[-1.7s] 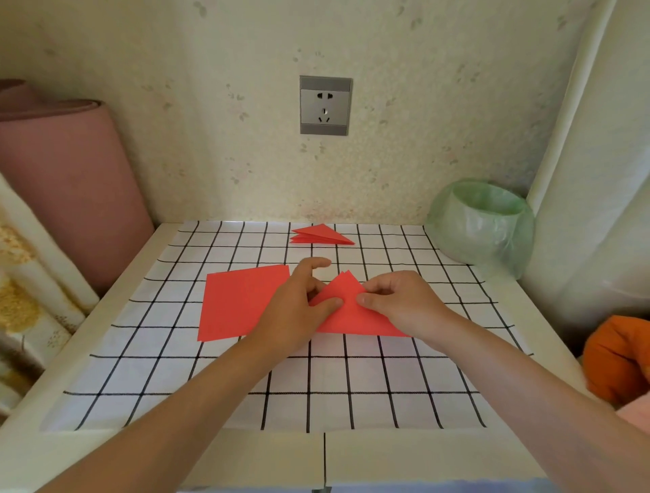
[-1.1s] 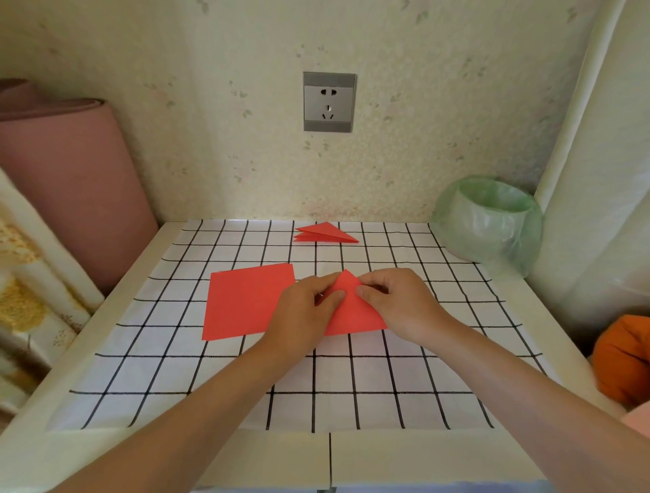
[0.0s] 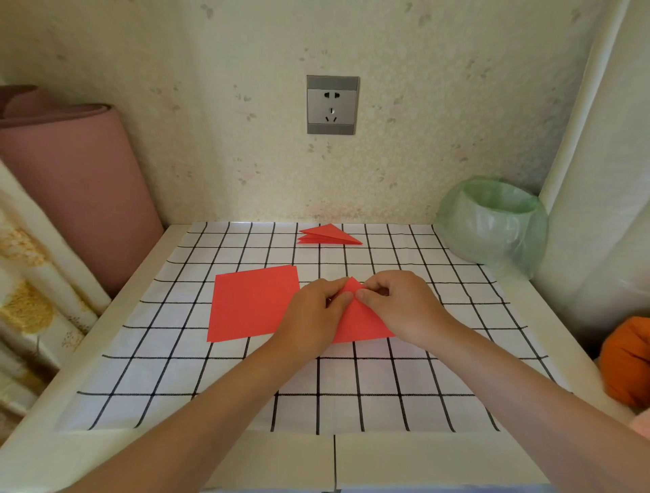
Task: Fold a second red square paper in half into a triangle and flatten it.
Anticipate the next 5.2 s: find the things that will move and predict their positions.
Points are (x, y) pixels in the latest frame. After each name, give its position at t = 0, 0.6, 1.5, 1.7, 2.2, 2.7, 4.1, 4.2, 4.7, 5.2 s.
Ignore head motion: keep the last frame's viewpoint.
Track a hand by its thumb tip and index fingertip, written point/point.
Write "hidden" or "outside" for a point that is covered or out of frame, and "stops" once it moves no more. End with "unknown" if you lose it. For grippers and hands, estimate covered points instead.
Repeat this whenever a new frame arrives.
red paper folded into a triangle: (355, 316) (359, 336) (364, 338) (366, 334) (359, 335) (363, 340) (363, 341) (364, 341) (375, 344) (370, 342)
left hand: (349, 289)/(362, 287) (342, 319)/(340, 297) (355, 328)/(356, 336) (358, 346)/(372, 350) (365, 380)/(366, 380) (361, 383)/(362, 381) (389, 401)/(373, 357) (392, 401)/(376, 353) (405, 399)/(399, 354) (371, 366)/(376, 343)
right hand: (357, 289)/(354, 295) (364, 311)/(363, 325) (367, 331)/(359, 335) (368, 332)/(364, 334) (382, 353)/(379, 359) (394, 380)/(384, 378) (392, 377)/(379, 368) (397, 372)/(383, 367) (448, 364)/(440, 368) (385, 367)/(380, 352)

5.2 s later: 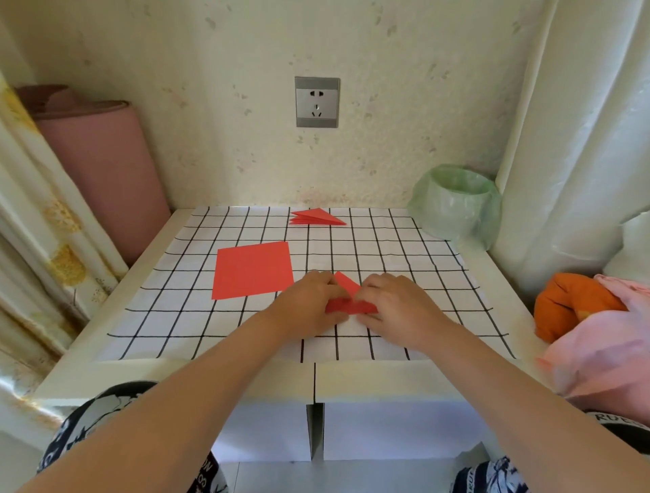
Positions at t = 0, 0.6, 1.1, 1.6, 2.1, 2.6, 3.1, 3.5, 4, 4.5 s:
red paper folded into a triangle: (346, 297) (341, 284) (336, 293) (314, 290) (312, 291) (318, 286) (336, 272) (331, 275) (324, 252) (333, 247)
left hand: (346, 315)/(352, 299) (335, 270)/(338, 276) (334, 265)/(334, 274) (312, 262)/(313, 270) (312, 264)/(314, 272) (314, 261)/(319, 268) (259, 253)/(265, 262) (325, 259)/(332, 257) (313, 248)/(329, 246) (325, 256)/(338, 242)
right hand: (358, 315)/(354, 305) (353, 272)/(349, 280) (343, 268)/(340, 272) (356, 268)/(354, 273) (336, 265)/(333, 266) (336, 258)/(333, 267) (362, 249)/(358, 260) (341, 249)/(340, 247) (343, 274)/(328, 255) (348, 252)/(351, 258)

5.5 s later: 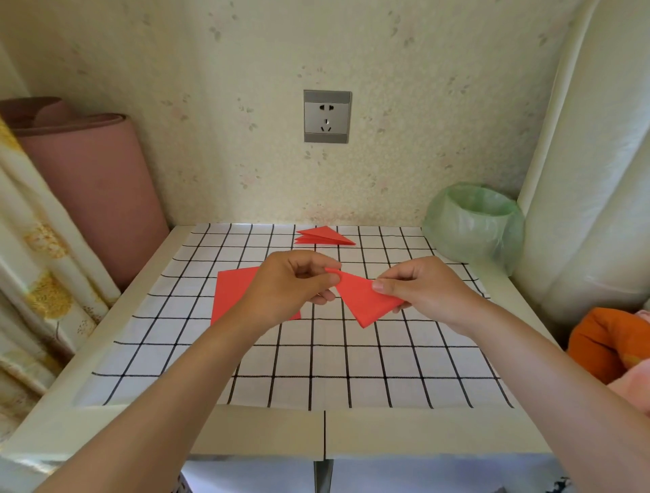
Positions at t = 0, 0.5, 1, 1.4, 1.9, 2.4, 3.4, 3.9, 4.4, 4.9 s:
red paper folded into a triangle: (366, 297) (364, 323) (355, 338) (356, 344) (360, 342) (370, 333) (368, 333) (365, 338) (366, 338) (370, 330)
left hand: (335, 279)/(339, 267) (328, 314)/(334, 303) (323, 325)/(329, 327) (336, 328)/(352, 333) (360, 341)/(351, 334) (361, 343)/(371, 350) (387, 365)/(387, 339) (364, 377)/(366, 377) (366, 363)/(369, 360) (369, 333)/(362, 338)
right hand: (373, 285)/(372, 290) (365, 307)/(365, 311) (354, 324)/(358, 323) (349, 323)/(357, 318) (359, 345)/(363, 341) (388, 357)/(363, 356) (409, 346)/(391, 326) (407, 352)/(381, 345) (397, 340)/(382, 346) (371, 341)/(368, 332)

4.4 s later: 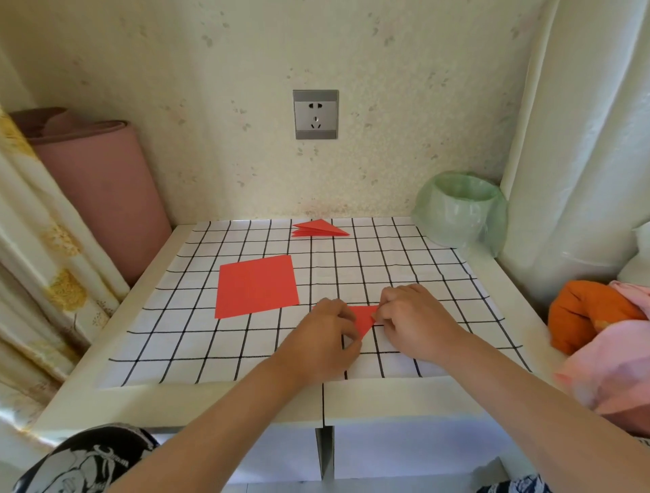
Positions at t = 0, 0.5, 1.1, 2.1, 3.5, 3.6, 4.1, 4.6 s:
red paper folded into a triangle: (360, 318) (363, 311) (346, 315) (319, 293) (337, 331) (337, 331) (335, 332) (342, 326)
left hand: (360, 340)/(362, 338) (360, 312)/(355, 319) (331, 287)/(334, 297) (308, 267)/(308, 276) (334, 334)/(335, 304) (332, 341)/(335, 302) (328, 314)/(336, 307) (332, 343)/(334, 303)
right hand: (388, 319)/(375, 326) (364, 320)/(361, 314) (360, 293)/(355, 295) (365, 281)/(364, 291) (345, 316)/(329, 314) (344, 316)/(328, 312) (344, 316)/(325, 310) (371, 312)/(356, 312)

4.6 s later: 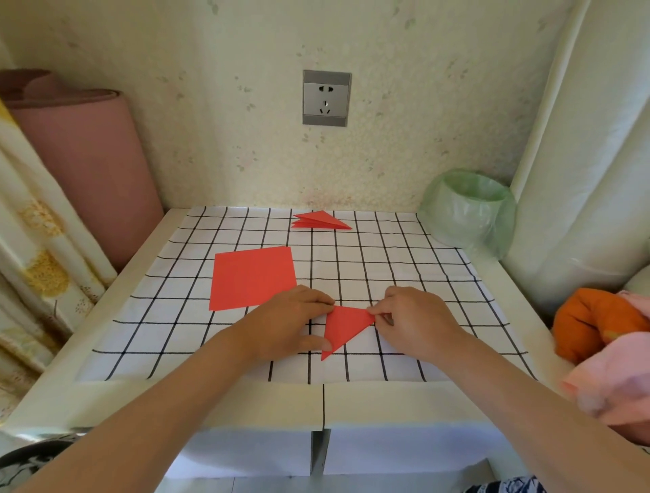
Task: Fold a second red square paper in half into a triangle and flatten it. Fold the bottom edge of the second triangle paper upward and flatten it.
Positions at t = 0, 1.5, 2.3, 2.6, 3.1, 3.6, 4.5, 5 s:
red paper folded into a triangle: (344, 324) (343, 282) (322, 212) (319, 220) (320, 222) (320, 209) (326, 205) (327, 205)
left hand: (334, 342)/(337, 300) (330, 284)/(329, 290) (299, 206)/(291, 191) (296, 225)/(303, 221) (298, 226)/(306, 219) (302, 227)/(303, 198) (303, 221)/(308, 212) (301, 221)/(308, 210)
right hand: (376, 311)/(359, 310) (352, 291)/(358, 295) (334, 217)/(338, 212) (333, 221)/(336, 223) (325, 235)/(335, 233) (329, 221)/(336, 218) (343, 216)/(346, 221) (345, 216)/(348, 212)

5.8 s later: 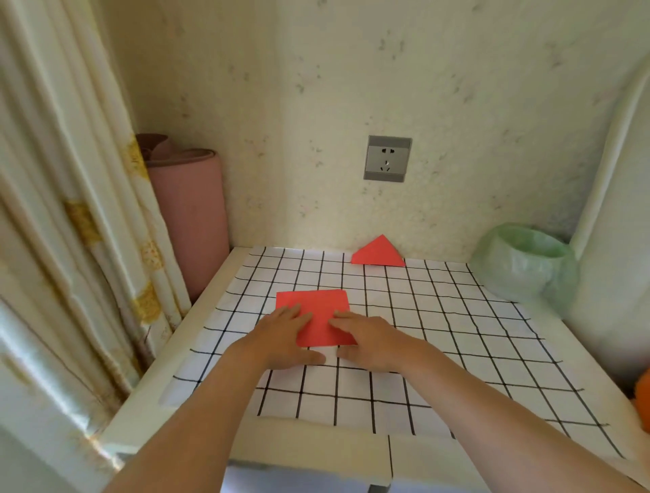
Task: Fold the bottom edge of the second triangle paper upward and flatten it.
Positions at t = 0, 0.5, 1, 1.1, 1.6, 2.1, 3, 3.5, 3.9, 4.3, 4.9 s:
red square paper sheet: (313, 315) (312, 319) (310, 319) (312, 315) (334, 316) (391, 337) (404, 353) (401, 338) (394, 328) stops
left hand: (325, 357)/(311, 306) (304, 340)/(303, 313) (299, 328)/(294, 302) (313, 339)/(306, 305) (322, 324)/(335, 318) (384, 359)/(394, 359) (396, 365)/(386, 367) (397, 328)/(397, 327) (392, 312)/(387, 284) (387, 312)/(391, 287) (386, 307)/(388, 285)
right hand: (336, 348)/(328, 313) (326, 346)/(321, 322) (322, 338)/(319, 321) (322, 329)/(321, 316) (359, 343)/(350, 321) (430, 362)/(410, 373) (402, 329)/(401, 320) (403, 308)/(397, 310) (402, 315)/(399, 319) (402, 313)/(394, 317) (403, 309)/(393, 321)

